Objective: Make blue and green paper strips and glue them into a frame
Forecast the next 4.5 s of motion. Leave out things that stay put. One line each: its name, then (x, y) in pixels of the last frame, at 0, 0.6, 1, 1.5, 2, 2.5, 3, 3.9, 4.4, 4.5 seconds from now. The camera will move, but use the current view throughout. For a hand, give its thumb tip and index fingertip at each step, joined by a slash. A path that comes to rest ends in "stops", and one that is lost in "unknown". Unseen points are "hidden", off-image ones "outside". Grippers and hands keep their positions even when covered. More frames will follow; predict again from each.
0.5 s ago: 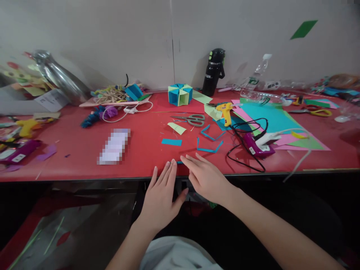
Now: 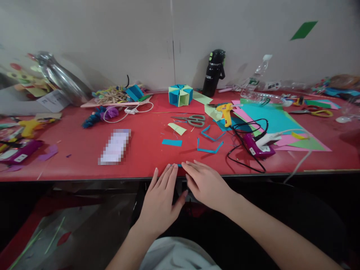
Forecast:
left hand: (183, 192)/(180, 167) (183, 186)/(181, 165) (185, 184)/(181, 165) (183, 185)/(181, 165) (183, 188)/(184, 165) (185, 188)/(183, 165) (185, 190)/(184, 166) (184, 187)/(184, 165) stops
right hand: (189, 175)/(181, 164) (189, 175)/(180, 163) (190, 173)/(181, 162) (192, 172)/(181, 163) (190, 164)/(185, 163) (189, 164)/(185, 165) (189, 165)/(186, 164) (189, 164)/(188, 156) (195, 160)/(193, 151) (194, 161)/(192, 156)

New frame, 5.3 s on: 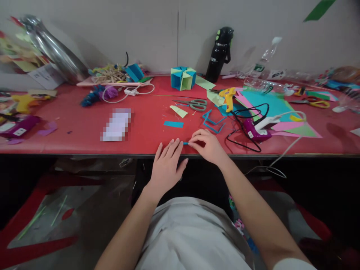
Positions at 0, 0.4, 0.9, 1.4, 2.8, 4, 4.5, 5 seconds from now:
thin rolled blue paper strip: (185, 143) (185, 144) (184, 144) (184, 138) (160, 104) (160, 107) (162, 108) (163, 109)
gray-green handled scissors: (193, 104) (193, 104) (193, 104) (193, 104) (193, 105) (178, 123) (181, 124) (184, 119)
left hand: (185, 159)/(184, 143) (179, 148)/(183, 145) (180, 144)/(182, 143) (179, 136)/(179, 141) (162, 106)/(162, 110) (161, 107)/(161, 114) (163, 108)/(162, 116) (164, 109)/(164, 115)
right hand: (189, 143)/(188, 144) (188, 143)/(188, 145) (189, 143)/(188, 144) (196, 133)/(191, 133) (197, 109)/(197, 107) (174, 129)/(181, 128) (178, 130)/(185, 133) (179, 125)/(188, 128)

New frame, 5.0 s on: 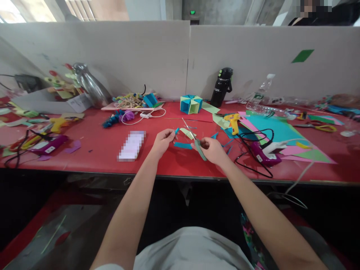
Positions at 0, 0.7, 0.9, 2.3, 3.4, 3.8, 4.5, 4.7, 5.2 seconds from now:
thin rolled blue paper strip: (177, 131) (179, 136) (179, 134) (183, 136) (202, 136) (186, 133) (179, 127) (186, 127) (192, 132)
bent blue paper frame piece: (227, 149) (227, 149) (227, 149) hidden (197, 151) (191, 142) (179, 144) stops
gray-green handled scissors: (195, 141) (195, 126) (198, 125) stops
left hand: (178, 132)/(177, 136) (181, 137)/(179, 136) (181, 137)/(179, 136) (181, 138)/(180, 138) (198, 141)/(197, 144) (189, 137)/(186, 140) (179, 131)/(178, 133) (182, 130)/(182, 129) (182, 129)/(184, 127)
right hand: (191, 147)/(198, 149) (196, 120)/(195, 121) (182, 134)/(182, 132) (202, 130)/(202, 130) (219, 141)/(220, 142) (189, 150)/(189, 137) (178, 145)/(180, 141) (186, 136)/(186, 131) (193, 132)/(193, 133)

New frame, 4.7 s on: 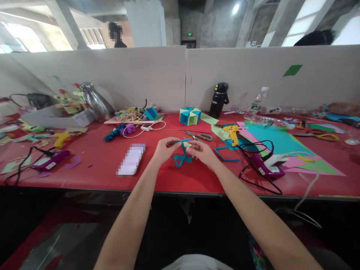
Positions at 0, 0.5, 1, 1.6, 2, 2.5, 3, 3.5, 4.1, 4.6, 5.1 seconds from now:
thin rolled blue paper strip: (186, 140) (192, 145) (190, 151) (186, 151) (187, 152) (185, 153) (184, 154) (185, 153) (187, 152) (185, 153) (183, 154)
bent blue paper frame piece: (180, 158) (180, 158) (180, 158) (178, 159) (180, 159) (180, 152) (184, 149) (183, 153) (180, 157) (183, 156) (185, 154)
flat blue paper rectangle: (185, 159) (185, 159) (185, 159) (185, 159) (185, 159) (185, 159) (185, 159) (185, 159) (185, 159) (185, 159) (178, 154)
left hand: (182, 144)/(181, 142) (182, 143)/(184, 140) (172, 150)/(174, 140) (172, 166)/(176, 149) (171, 165)/(176, 146) (177, 160)/(175, 140) (189, 164)/(182, 141) (189, 163)/(184, 139) (183, 162)/(182, 151) (186, 163)/(183, 146) (173, 157)/(178, 148)
right hand: (186, 149)/(186, 143) (192, 146)/(193, 146) (190, 153)/(191, 152) (187, 152)/(186, 151) (189, 153)/(189, 151) (189, 152)/(188, 151) (186, 154)/(186, 154) (186, 155)/(186, 157) (190, 149)/(191, 153) stops

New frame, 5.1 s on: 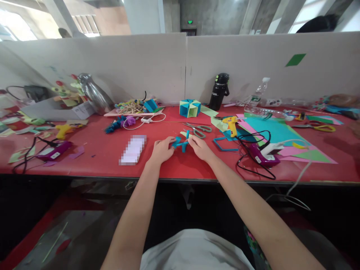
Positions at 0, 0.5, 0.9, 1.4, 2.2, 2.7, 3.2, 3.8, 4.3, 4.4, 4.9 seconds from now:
thin rolled blue paper strip: (182, 144) (188, 136) (191, 141) (193, 131) (185, 144) (185, 146) (186, 146) (187, 146) stops
bent blue paper frame piece: (184, 144) (184, 144) (184, 144) (175, 132) (182, 145) (182, 147) stops
bent blue paper frame piece: (223, 149) (223, 149) (223, 149) (223, 149) (223, 149) (223, 149) (223, 149) (223, 149) (217, 144) (214, 144) (197, 141)
small light green paper piece: (184, 133) (187, 134) (189, 136) (194, 122) (189, 124) stops
left hand: (173, 148)/(177, 139) (171, 147)/(176, 135) (186, 155)/(183, 150) (175, 139)/(173, 141) (185, 156)/(182, 157) (177, 144)/(178, 137) (181, 145)/(183, 142) stops
right hand: (188, 139)/(187, 144) (193, 133)/(192, 140) (197, 136)/(197, 144) (198, 128)/(195, 131) (190, 141)/(192, 145) (190, 144)/(190, 146) (191, 145)/(190, 145) (192, 146)/(191, 146) (215, 148)/(219, 146) (218, 150)/(217, 149) (197, 154)/(197, 154)

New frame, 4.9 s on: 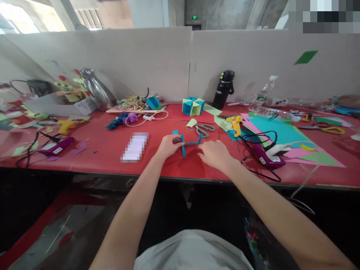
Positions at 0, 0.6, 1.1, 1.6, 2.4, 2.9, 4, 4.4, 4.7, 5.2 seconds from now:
bent blue paper frame piece: (200, 140) (202, 149) (198, 145) (198, 147) stops
dark blue paper sheet: (245, 135) (245, 135) (245, 135) (245, 135) (245, 135) (245, 135) (245, 135) (245, 135) (242, 132) (231, 133)
left hand: (185, 144)/(183, 141) (185, 144)/(185, 142) (184, 143)/(183, 142) (185, 145)/(185, 142) (183, 145)/(186, 142) (174, 141)/(179, 136) (168, 114)/(166, 112) (176, 120)/(176, 109) (177, 121)/(176, 114) (176, 122)/(175, 117)
right hand: (199, 153)/(199, 153) (202, 142)/(200, 138) (199, 142)/(197, 142) (197, 145)/(197, 145) (196, 145)/(198, 145) (202, 141)/(201, 137) (196, 124)/(194, 126) (216, 126)/(212, 126) (231, 139)/(229, 141) (236, 126)/(233, 126)

